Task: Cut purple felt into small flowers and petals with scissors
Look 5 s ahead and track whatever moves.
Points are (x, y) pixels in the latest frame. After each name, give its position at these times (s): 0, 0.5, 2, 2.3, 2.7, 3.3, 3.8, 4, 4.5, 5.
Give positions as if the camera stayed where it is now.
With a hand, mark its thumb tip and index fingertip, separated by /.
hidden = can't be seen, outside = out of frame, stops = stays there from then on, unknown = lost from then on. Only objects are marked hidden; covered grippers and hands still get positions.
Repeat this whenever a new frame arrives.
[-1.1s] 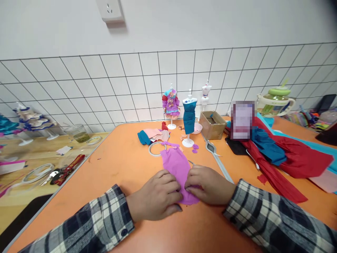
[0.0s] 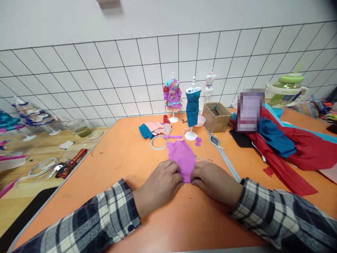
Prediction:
purple felt sheet: (182, 160) (185, 160) (183, 166) (183, 168) (183, 168) (187, 171) (187, 169) (188, 170) (191, 172) (190, 174)
left hand: (184, 183)/(181, 184) (184, 182)/(182, 183) (182, 178)/(181, 180) (180, 174)/(179, 177) (177, 174)/(177, 178) (180, 173)/(182, 170) (195, 181)/(188, 154) (194, 176)/(187, 167) (193, 175)/(188, 173) (195, 178)/(190, 171)
right hand: (193, 180)/(194, 184) (192, 178)/(194, 184) (194, 177)/(196, 181) (194, 176)/(196, 179) (196, 175)/(196, 178) (195, 173)/(194, 175) (196, 170)/(191, 163) (196, 170)/(193, 165) (196, 171)/(194, 172) (195, 173)/(197, 175)

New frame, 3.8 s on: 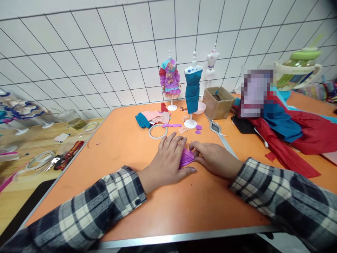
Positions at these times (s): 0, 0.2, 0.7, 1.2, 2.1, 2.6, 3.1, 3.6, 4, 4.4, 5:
purple felt sheet: (186, 158) (187, 159) (191, 160) (189, 162) (176, 139) (174, 139) (175, 139) (180, 144) (180, 144) (185, 126) (189, 134)
small metal scissors: (196, 145) (196, 145) (196, 145) (196, 145) (199, 148) (199, 161) (203, 142) (203, 141) (207, 136) (213, 125) (203, 143)
left hand: (195, 169)/(188, 142) (194, 165)/(187, 155) (193, 163)/(187, 161) (195, 166)/(189, 159) (177, 140)/(173, 148) (176, 139)/(172, 147) (178, 139)/(173, 148) (182, 143)/(175, 153) (182, 144)/(175, 154) (187, 124)/(183, 134) (189, 135)/(188, 142)
right hand: (195, 159)/(191, 151) (195, 159)/(192, 154) (195, 159)/(194, 161) (195, 161)/(197, 163) (209, 153)/(205, 155) (211, 159)/(202, 159) (199, 148)/(196, 148) (203, 154)/(193, 144) (202, 142)/(194, 136) (201, 142)/(199, 135) (199, 156)/(201, 151)

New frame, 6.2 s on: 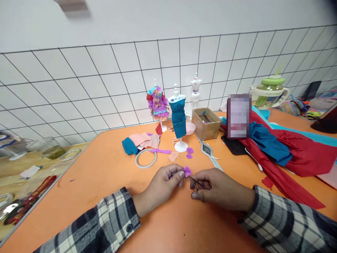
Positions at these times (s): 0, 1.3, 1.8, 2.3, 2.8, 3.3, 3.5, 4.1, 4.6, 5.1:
purple felt sheet: (185, 172) (171, 169) (171, 177) (176, 172) (175, 194) (180, 172) (166, 172) (168, 166) (168, 164) (174, 165)
small metal scissors: (196, 183) (201, 198) (202, 198) (202, 198) (202, 198) (202, 198) (196, 191) (191, 184) (189, 173) (190, 182)
small purple felt cutout: hidden (195, 177) (198, 140) (188, 153) hidden hidden hidden hidden hidden hidden
left hand: (186, 172)/(186, 180) (173, 160)/(175, 164) (179, 165)/(180, 169) (181, 170)/(181, 175) (185, 178)/(185, 185) (182, 173)/(183, 177) (172, 165)/(175, 169) (172, 162)/(173, 167) (173, 163)/(174, 169) (177, 169)/(178, 173)
right hand: (192, 196)/(194, 194) (209, 209)/(202, 189) (202, 142)/(197, 141) (192, 152)/(186, 148) (184, 177)/(183, 177) (190, 168)/(187, 163) (199, 198)/(198, 191) (200, 181)/(193, 180) (194, 179)/(191, 183) (185, 198)/(189, 186)

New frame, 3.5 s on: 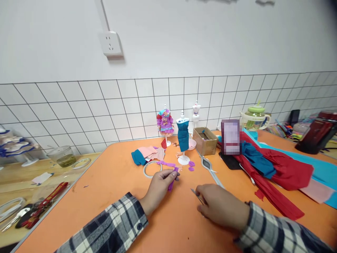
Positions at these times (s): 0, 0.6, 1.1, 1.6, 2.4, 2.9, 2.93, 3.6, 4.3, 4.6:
purple felt sheet: (173, 179) (175, 173) (175, 172) (180, 173) (186, 182) (186, 181) (186, 181) (186, 179) (188, 183) (187, 184)
small metal scissors: (198, 197) (194, 191) (193, 180) (193, 186) (194, 192) (194, 192) (194, 191) (194, 195) (194, 197) (197, 197)
left hand: (178, 172)/(180, 177) (178, 169)/(179, 175) (179, 170)/(180, 177) (183, 175)/(183, 180) (189, 185)/(188, 190) (189, 184)/(188, 190) (189, 183)/(188, 189) (188, 181)/(186, 188) (189, 187)/(185, 197) (190, 189)/(185, 199)
right hand: (201, 204)/(200, 199) (201, 190)/(195, 190) (196, 187)/(194, 191) (189, 201)/(192, 192) (190, 209)/(193, 204) (191, 204)/(197, 205) (191, 203)/(197, 205) (190, 205)/(194, 205) (191, 207)/(193, 210) (194, 209)/(193, 209)

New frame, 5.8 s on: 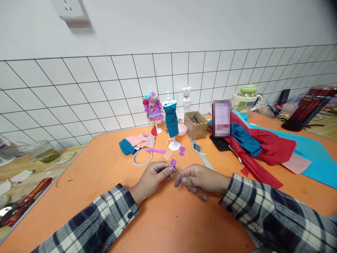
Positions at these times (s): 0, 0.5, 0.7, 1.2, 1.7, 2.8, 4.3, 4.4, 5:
purple felt sheet: (173, 166) (174, 174) (168, 163) (167, 162) (168, 161) (173, 175) (174, 166) stops
small metal scissors: (182, 176) (184, 170) (183, 170) (186, 177) (184, 176) (186, 163) (183, 177) stops
small purple felt cutout: hidden (179, 158) (180, 164) (177, 169) (172, 158) hidden hidden hidden hidden
left hand: (174, 169)/(173, 176) (178, 174)/(177, 180) (168, 162)/(170, 164) (167, 160)/(169, 163) (168, 161)/(170, 163) (180, 176)/(180, 159) (176, 167)/(176, 173) stops
right hand: (179, 180)/(176, 188) (179, 176)/(181, 181) (183, 162)/(177, 182) (186, 190)/(176, 163) (184, 188)/(175, 164) (180, 178)/(184, 171) (178, 185)/(182, 187) (178, 187)/(182, 187) (177, 187)/(184, 191)

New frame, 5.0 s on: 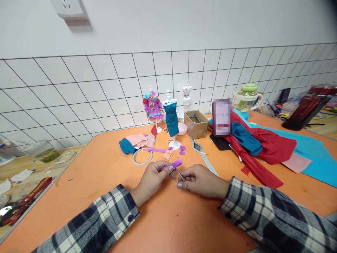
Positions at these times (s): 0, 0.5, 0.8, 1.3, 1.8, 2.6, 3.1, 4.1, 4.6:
purple felt sheet: (175, 165) (175, 169) (175, 170) (171, 165) (168, 161) (179, 171) (178, 159) (180, 177) (176, 166)
small metal scissors: (182, 178) (182, 179) (183, 179) (185, 174) (183, 174) (184, 168) (193, 153) (183, 175) (190, 157)
small purple felt cutout: hidden hidden hidden (179, 168) (186, 158) (186, 158) (186, 158) (186, 158) hidden
left hand: (176, 167)/(176, 174) (178, 172)/(177, 179) (179, 173)/(177, 181) (173, 164)/(175, 167) (170, 159)/(171, 166) (180, 173)/(184, 179) (172, 164)/(177, 157) (188, 186)/(188, 197) (175, 166)/(176, 178)
right hand: (177, 186)/(184, 190) (178, 190)/(191, 192) (179, 189)/(185, 192) (181, 181)/(175, 173) (182, 183)/(178, 167) (183, 173)/(182, 176) (184, 161)/(185, 163) (176, 182)/(170, 171) (181, 165)/(177, 159)

